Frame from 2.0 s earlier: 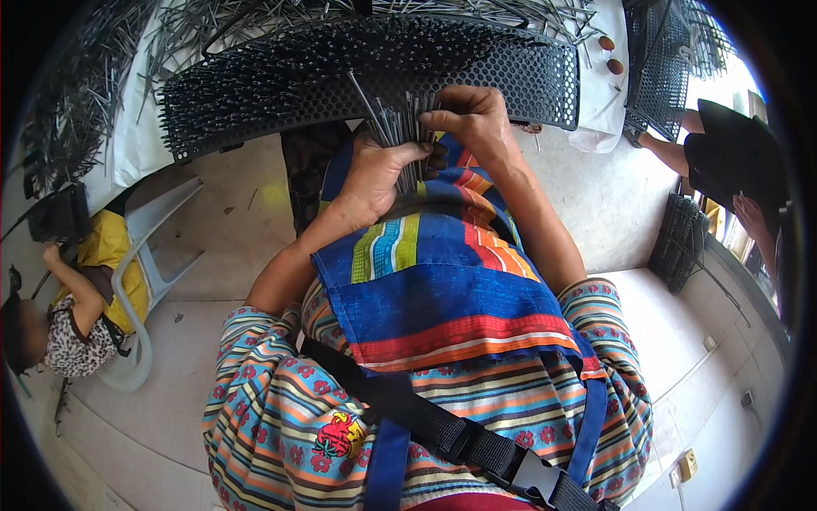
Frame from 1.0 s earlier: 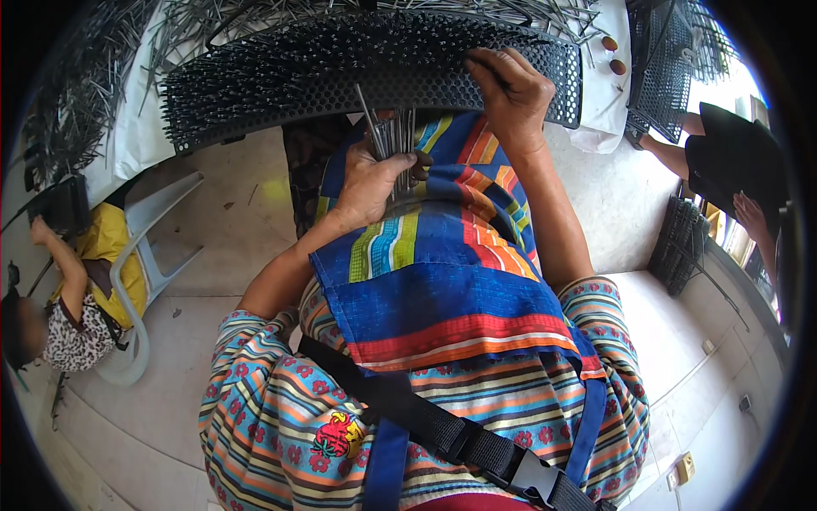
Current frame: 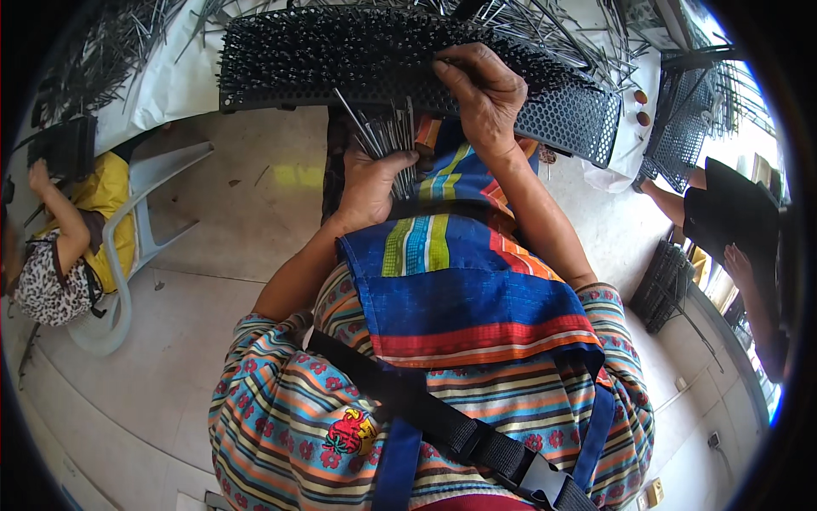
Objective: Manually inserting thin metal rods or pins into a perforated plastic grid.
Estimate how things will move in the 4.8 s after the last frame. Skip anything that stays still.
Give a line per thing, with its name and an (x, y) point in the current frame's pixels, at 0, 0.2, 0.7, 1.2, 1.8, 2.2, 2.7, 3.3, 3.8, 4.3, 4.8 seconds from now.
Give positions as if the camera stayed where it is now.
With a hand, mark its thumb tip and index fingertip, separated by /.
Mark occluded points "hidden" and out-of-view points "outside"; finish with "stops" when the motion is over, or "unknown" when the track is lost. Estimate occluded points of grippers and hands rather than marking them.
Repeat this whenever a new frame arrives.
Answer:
bundle of thin metal rods: (394, 143) (393, 142) (395, 141) (398, 138) (399, 135) (398, 134) (410, 151) (407, 144) (418, 139) stops
thin metal rod: hidden hidden hidden hidden hidden hidden (456, 106) (446, 73) hidden hidden hidden
left hand: (412, 152)/(414, 134) (411, 148)/(411, 128) (417, 145)/(417, 125) (418, 145)/(418, 127) (420, 145)/(420, 127) (418, 139)/(420, 123) (430, 166)/(436, 145) (429, 156)/(433, 134) (441, 148)/(444, 127) (433, 150)/(439, 131) (436, 149)/(442, 136)
right hand: (435, 69)/(441, 60) (421, 71)/(424, 61) (421, 111)/(422, 101) (448, 67)/(454, 59) (433, 66)/(438, 53) (431, 79)/(431, 70) (464, 89)/(465, 87) (454, 77)/(455, 67) (443, 118)/(449, 123) (484, 80)/(491, 74) (473, 82)/(479, 73)

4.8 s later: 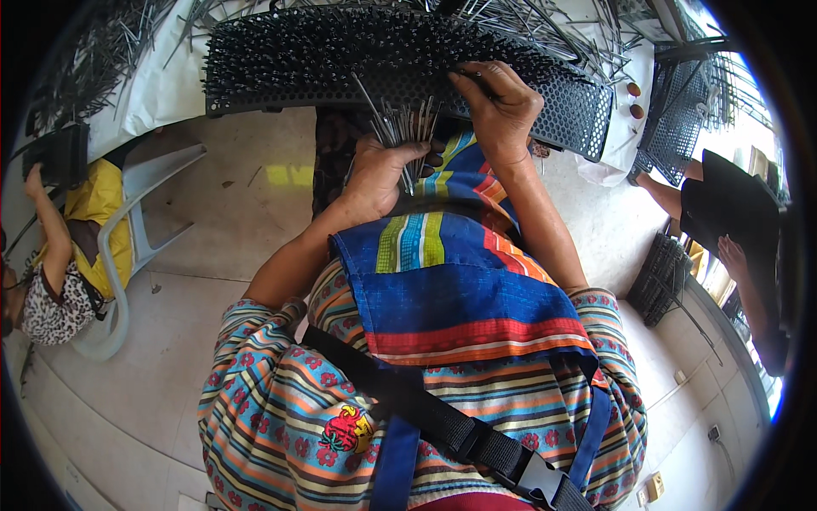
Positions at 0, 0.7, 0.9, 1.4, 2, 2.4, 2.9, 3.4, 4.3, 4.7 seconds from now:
bundle of thin metal rods: (406, 135) (414, 138) (417, 157) (420, 142) (423, 138) (420, 146) (432, 148) (439, 147) (455, 161) (459, 156)
thin metal rod: hidden (453, 126) (489, 87) (476, 75) hidden hidden hidden hidden hidden hidden
left hand: (424, 146)/(430, 133) (440, 147)/(443, 130) (434, 168)/(439, 153) (439, 156)/(442, 143) (446, 149)/(446, 123) (437, 151)/(444, 139) (449, 161)/(457, 168) (454, 159)/(461, 158) (463, 182)/(466, 179) (472, 179)/(468, 178)
right hand: (460, 77)/(466, 68) (458, 109)/(459, 108) (506, 81)/(511, 78) (479, 82)/(486, 74) (476, 95)/(478, 76) (508, 93)/(509, 91) (489, 84)/(496, 77) (483, 90)/(487, 76) (469, 115)/(471, 109) (481, 106)/(476, 99)

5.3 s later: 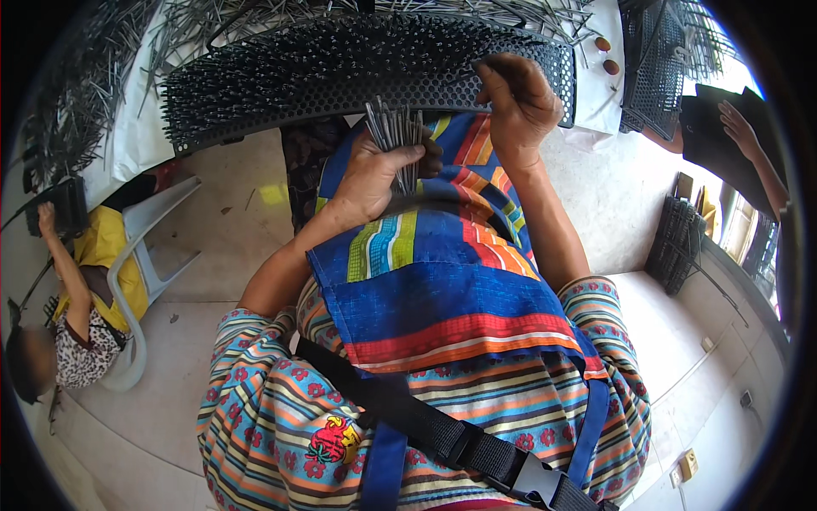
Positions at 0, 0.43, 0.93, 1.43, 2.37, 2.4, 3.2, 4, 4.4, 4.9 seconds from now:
bundle of thin metal rods: (398, 138) (391, 138) (391, 138) (392, 148) (344, 151) (344, 155) (326, 146) (319, 144) (327, 144) (326, 142)
thin metal rod: hidden hidden hidden hidden hidden hidden hidden (350, 133) (354, 66) hidden
left hand: (422, 147)/(426, 133) (416, 143)/(415, 131) (417, 146)/(422, 130) (408, 163)/(419, 162) (367, 159)/(372, 144) (366, 165)/(372, 151) (346, 151)/(346, 137) (343, 139)/(345, 125) (349, 144)/(353, 132) (348, 144)/(352, 129)
right hand: (482, 70)/(485, 65) (433, 75)/(429, 65) (431, 118)/(430, 120) (468, 74)/(470, 66) (378, 82)/(380, 77) (370, 75)/(372, 67) (324, 82)/(327, 70) (344, 107)/(346, 105) (356, 72)/(357, 62) (347, 86)/(348, 77)

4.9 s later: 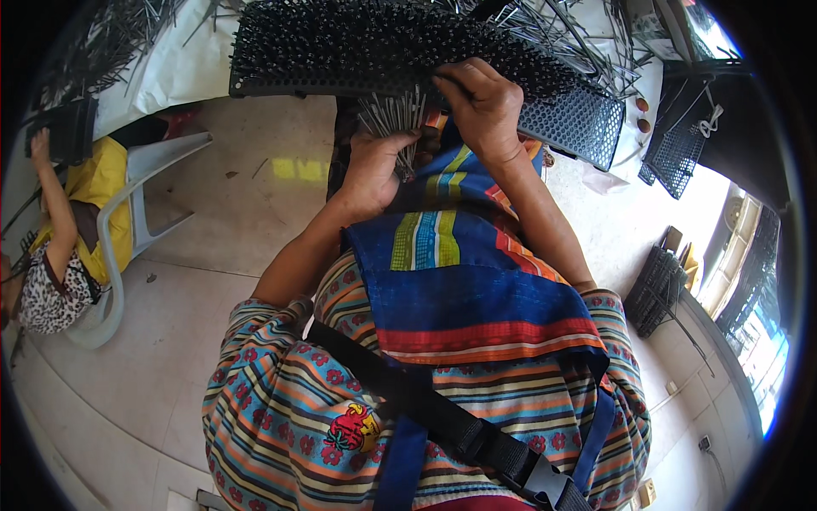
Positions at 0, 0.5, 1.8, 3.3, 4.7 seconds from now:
bundle of thin metal rods: (396, 125) (404, 132) (424, 128) (437, 130) (399, 129)
left hand: (417, 134)/(423, 120) (427, 142)/(433, 126) (448, 139)/(454, 123) (456, 133)/(466, 124) (420, 130)/(427, 122)
right hand: (441, 79)/(445, 72) (471, 88)/(472, 86) (447, 119)/(451, 115) (490, 111)/(490, 109) (443, 100)/(443, 95)

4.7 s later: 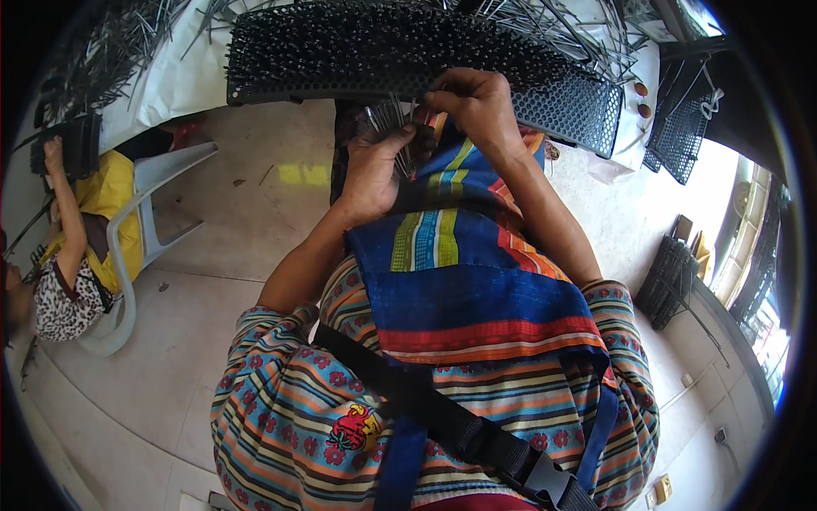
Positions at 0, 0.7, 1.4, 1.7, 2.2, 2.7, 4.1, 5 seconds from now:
bundle of thin metal rods: (392, 128) (390, 137) (388, 127) (388, 125) (393, 129) (395, 131) (412, 127) (403, 130)
left hand: (412, 127)/(419, 119) (404, 149)/(412, 133) (401, 131)/(405, 119) (400, 127)/(404, 114) (406, 135)/(416, 125) (409, 144)/(417, 135) (419, 136)/(426, 125) (402, 133)/(416, 126)
right hand: (433, 96)/(433, 91) (423, 66)/(430, 56) (402, 74)/(400, 63) (403, 79)/(398, 64) (437, 83)/(438, 77) (426, 76)/(428, 65) (453, 77)/(459, 67) (445, 79)/(444, 72)

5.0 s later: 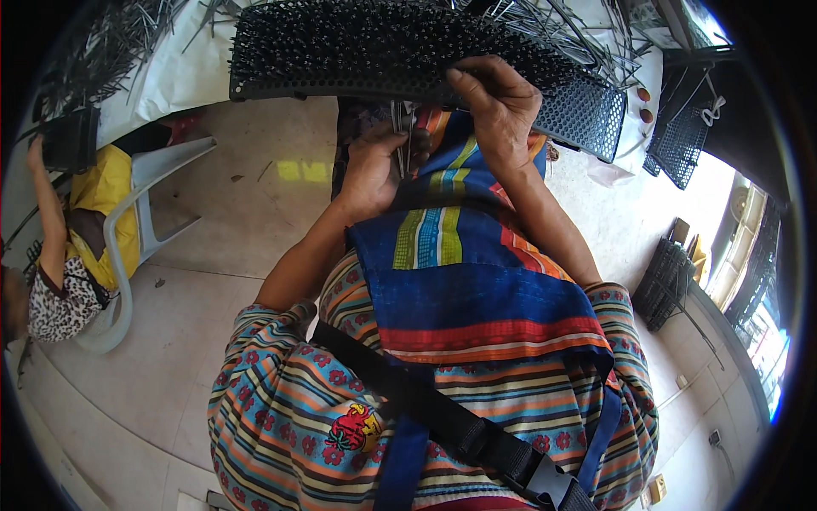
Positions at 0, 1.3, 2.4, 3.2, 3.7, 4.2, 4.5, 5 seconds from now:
left hand: (403, 133)/(416, 126) (417, 136)/(428, 126) (434, 133)/(446, 128) (398, 140)/(407, 132) outside outside outside (458, 18)/outside
right hand: (447, 80)/(447, 72) (418, 112)/(426, 106) (432, 108)/(435, 99) (445, 95)/(446, 85) (448, 173)/(447, 162) (444, 183)/(441, 160) (444, 176)/(438, 156) (448, 174)/(437, 161)

